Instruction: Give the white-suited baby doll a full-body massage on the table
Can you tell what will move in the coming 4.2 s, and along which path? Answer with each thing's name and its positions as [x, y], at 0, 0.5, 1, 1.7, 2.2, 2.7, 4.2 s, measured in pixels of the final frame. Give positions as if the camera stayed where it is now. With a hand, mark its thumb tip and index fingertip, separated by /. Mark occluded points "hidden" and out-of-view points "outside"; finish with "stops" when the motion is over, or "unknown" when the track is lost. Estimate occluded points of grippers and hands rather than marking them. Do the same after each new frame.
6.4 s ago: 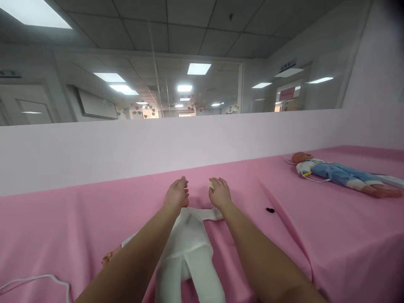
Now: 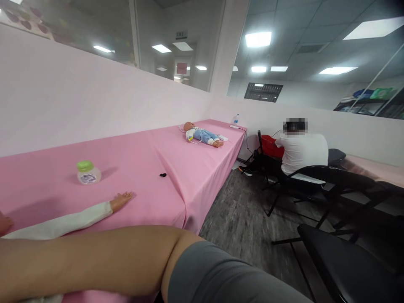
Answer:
white-suited baby doll: [25, 236] [25, 236] [25, 236] outside outside outside outside

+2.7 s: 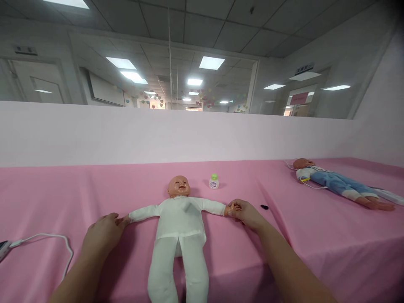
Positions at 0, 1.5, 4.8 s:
left hand: [129, 216]/[121, 223] [129, 215]/[125, 213] [129, 214]/[128, 209]
right hand: [228, 213]/[230, 210] [230, 208]/[229, 206] [232, 203]/[231, 205]

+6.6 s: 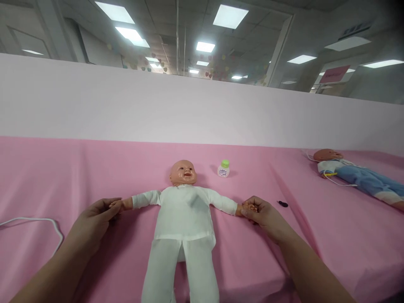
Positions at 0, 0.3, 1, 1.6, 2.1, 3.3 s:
right hand: [241, 209]/[247, 212] [245, 201]/[244, 209] [236, 196]/[240, 192] [195, 216]/[187, 213] [228, 183]/[231, 185] [218, 182]/[217, 186]

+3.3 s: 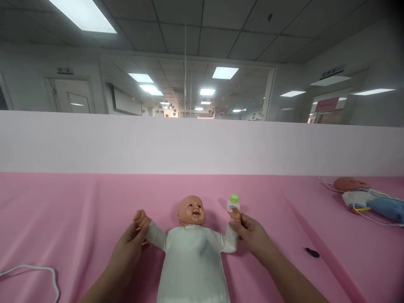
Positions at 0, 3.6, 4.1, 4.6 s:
white-suited baby doll: [193, 266] [191, 245] [191, 259] [194, 263]
right hand: [230, 221]/[230, 226] [205, 266]/[201, 249] unknown

